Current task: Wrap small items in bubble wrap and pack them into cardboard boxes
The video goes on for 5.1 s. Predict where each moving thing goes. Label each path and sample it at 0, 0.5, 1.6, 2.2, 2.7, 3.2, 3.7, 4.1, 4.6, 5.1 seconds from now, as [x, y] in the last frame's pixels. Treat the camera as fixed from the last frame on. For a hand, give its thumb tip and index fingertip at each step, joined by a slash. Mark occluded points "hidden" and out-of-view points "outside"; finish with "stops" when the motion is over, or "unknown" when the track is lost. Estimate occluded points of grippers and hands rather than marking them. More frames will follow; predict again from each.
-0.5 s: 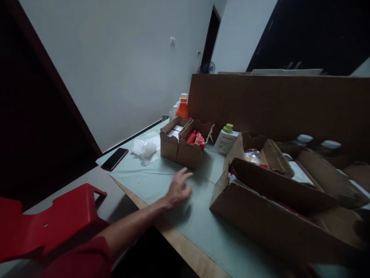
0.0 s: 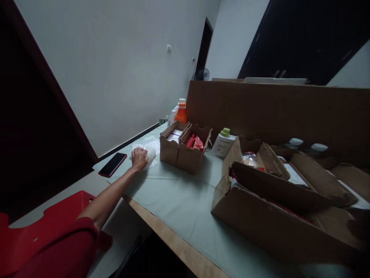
bubble wrap sheet: [147, 154] [176, 194] [195, 258] [221, 250] [216, 247] [230, 260] [223, 251] [216, 250] [193, 224] [191, 226]
left hand: [148, 157]/[149, 153] [176, 183]/[173, 186] [205, 259]/[209, 240] [190, 214]/[198, 207] [205, 259]/[213, 236] [207, 262]/[214, 236] [185, 235]/[191, 227] [183, 224]/[181, 223] [186, 187]/[191, 176] [175, 254]/[188, 254]

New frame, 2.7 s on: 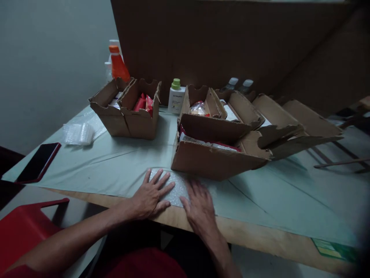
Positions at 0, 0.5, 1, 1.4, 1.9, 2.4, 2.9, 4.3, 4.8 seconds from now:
bubble wrap sheet: [179, 189] [189, 196] [184, 193] [180, 194] [157, 184] [154, 187] [155, 181] [148, 188] [149, 188]
left hand: [170, 204]/[175, 184] [171, 206]/[175, 184] [150, 196]/[155, 187] [148, 187]/[147, 187] [146, 154]/[148, 140] [142, 216]/[153, 210] [144, 195]/[148, 182] [141, 196]/[146, 185] [140, 193]/[143, 181]
right hand: [183, 195]/[184, 180] [226, 201]/[224, 190] [219, 206]/[215, 196] [205, 190]/[205, 192] [171, 203]/[168, 187] [164, 204]/[163, 192] [163, 196]/[162, 184] [159, 198]/[155, 191] [159, 193]/[155, 189]

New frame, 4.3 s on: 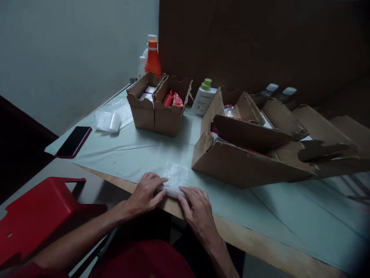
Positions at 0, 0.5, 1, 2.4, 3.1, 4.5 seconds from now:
cardboard box with white and red pouch: [247, 156] [247, 156] [247, 156] [265, 161] [265, 161] [236, 179]
bubble wrap sheet: [173, 184] [174, 184] [178, 191] [329, 147] [234, 152] [212, 110]
left hand: [163, 190]/[169, 181] [163, 187]/[167, 176] [180, 199]/[181, 192] [238, 164]/[238, 160] [236, 159]/[238, 158] [200, 183]/[193, 161]
right hand: [182, 195]/[178, 189] [182, 191]/[177, 186] [186, 198]/[183, 194] [349, 152]/[342, 146] [252, 153]/[251, 154] [257, 204]/[254, 192]

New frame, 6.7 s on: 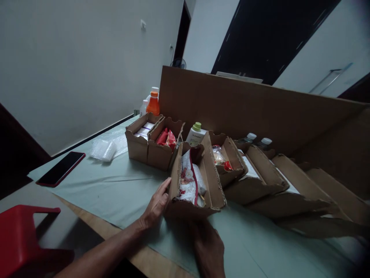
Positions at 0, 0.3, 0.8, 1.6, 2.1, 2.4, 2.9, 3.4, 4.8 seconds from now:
cardboard box with white and red pouch: [193, 184] [190, 162] [193, 159] [189, 150] stops
left hand: [169, 194]/[171, 179] [166, 192]/[164, 178] [176, 189]/[176, 174] [172, 183]/[176, 179] [174, 183]/[172, 166] [177, 186]/[173, 165] [172, 182]/[173, 170] [172, 182]/[175, 177] [173, 193]/[178, 190]
right hand: [193, 221]/[190, 219] [189, 189]/[187, 194] [189, 193]/[187, 185] [216, 173]/[214, 172] [205, 162]/[203, 151] [205, 162]/[205, 165] [235, 166]/[236, 164] [249, 178]/[245, 167] [165, 152]/[162, 150]

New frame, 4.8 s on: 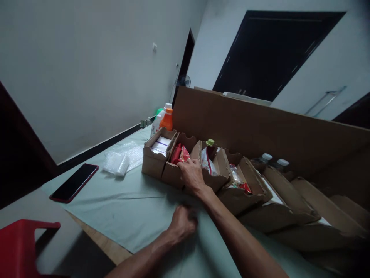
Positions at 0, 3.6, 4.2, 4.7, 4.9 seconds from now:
cardboard box with red packets: [181, 161] [253, 244] stops
bubble wrap sheet: [116, 164] [150, 216] [168, 259] [184, 264] [183, 265]
left hand: [191, 217]/[196, 214] [148, 234]/[154, 218] outside [161, 263]/[167, 248] [154, 253]/[156, 245]
right hand: [182, 171]/[178, 169] outside/[263, 266] outside [206, 274]/[211, 272] [218, 270]/[217, 267]

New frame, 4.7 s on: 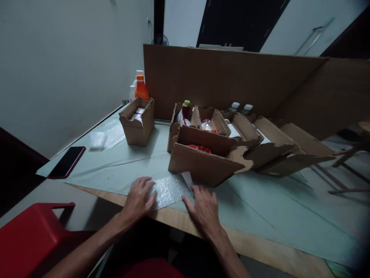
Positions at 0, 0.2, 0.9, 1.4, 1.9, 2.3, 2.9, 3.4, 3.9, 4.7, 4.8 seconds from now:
cardboard box with red packets: [206, 158] [206, 158] [206, 158] [206, 158] [207, 157] [199, 154] stops
bubble wrap sheet: [169, 190] [169, 191] [182, 206] [194, 206] [192, 206] [192, 206] [188, 205] [186, 205] [168, 209] [153, 182] [152, 178]
left hand: [153, 193]/[156, 185] [149, 192]/[150, 187] [153, 193]/[157, 179] [154, 188]/[158, 181] [178, 169]/[177, 154] [171, 165]/[169, 153] [174, 207]/[181, 200] [149, 194]/[149, 188] [142, 162]/[149, 154] [139, 215]/[151, 206] [141, 204]/[148, 193]
right hand: [186, 193]/[191, 192] [194, 189]/[194, 188] [195, 209]/[198, 201] [236, 216]/[234, 219] [217, 174]/[218, 173] [216, 171]/[214, 168] [211, 212]/[207, 199] [221, 200]/[218, 196] [193, 221]/[186, 215] [165, 211]/[164, 211] [171, 210]/[169, 206]

